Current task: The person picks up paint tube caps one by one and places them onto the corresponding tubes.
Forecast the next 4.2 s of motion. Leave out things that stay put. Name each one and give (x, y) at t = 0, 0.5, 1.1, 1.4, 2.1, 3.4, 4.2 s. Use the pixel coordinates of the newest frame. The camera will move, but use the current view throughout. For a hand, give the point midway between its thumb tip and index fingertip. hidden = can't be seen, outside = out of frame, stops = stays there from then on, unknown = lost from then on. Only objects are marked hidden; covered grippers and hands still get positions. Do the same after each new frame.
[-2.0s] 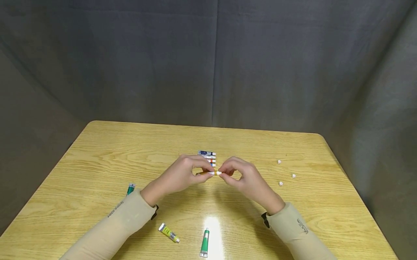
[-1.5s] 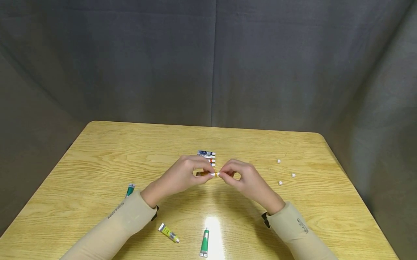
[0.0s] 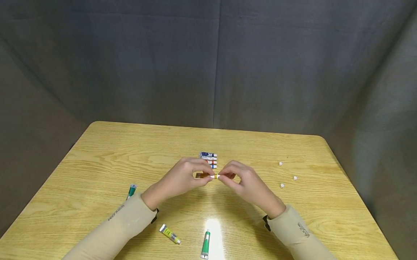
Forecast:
right hand: (219, 175) (220, 175) (219, 175) (221, 171) (221, 171) (268, 167) (280, 178)

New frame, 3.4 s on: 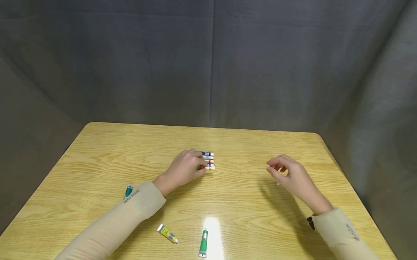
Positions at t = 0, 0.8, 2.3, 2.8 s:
right hand: (265, 166) (277, 175) (272, 184) (273, 179)

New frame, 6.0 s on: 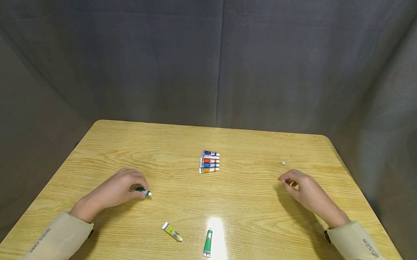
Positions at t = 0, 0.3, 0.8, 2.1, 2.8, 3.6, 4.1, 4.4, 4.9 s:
dark green paint tube: (143, 191) (150, 190) (158, 186) (191, 175) (207, 174) (215, 175) stops
small white cap: (283, 181) (283, 181) (280, 182) (263, 177) (241, 175) (228, 175) (227, 177) stops
left hand: (152, 192) (157, 190) (166, 187) (197, 175) (212, 175) (220, 175) stops
right hand: (277, 180) (277, 179) (275, 180) (260, 175) (239, 174) (228, 175) (226, 175) stops

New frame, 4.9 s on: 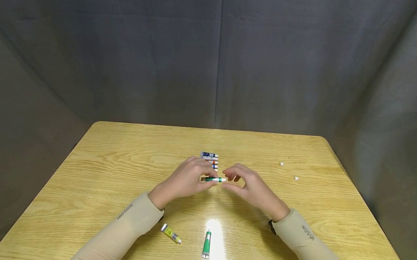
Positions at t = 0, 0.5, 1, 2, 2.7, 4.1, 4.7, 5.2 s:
right hand: (222, 178) (226, 179) (225, 180) (223, 179) (224, 180) (237, 174) (270, 168) (288, 167)

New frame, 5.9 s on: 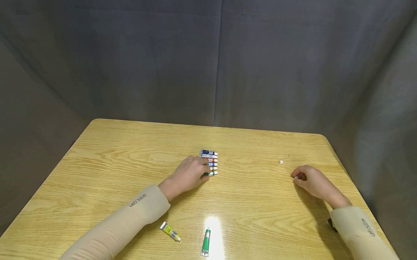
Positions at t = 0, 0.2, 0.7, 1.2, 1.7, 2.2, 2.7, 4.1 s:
lemon yellow paint tube: (171, 231) (171, 231) (171, 231) (171, 231) (171, 231) (171, 231) (171, 232) (176, 210)
small white cap: (296, 177) (295, 178) (294, 178) (291, 174) (286, 173) stops
left hand: (210, 174) (210, 174) (209, 173) (210, 174) (197, 182) (183, 198) (175, 225) (180, 209)
right hand: (288, 177) (288, 177) (288, 177) (283, 172) (280, 172) (278, 172) (279, 172) (282, 173)

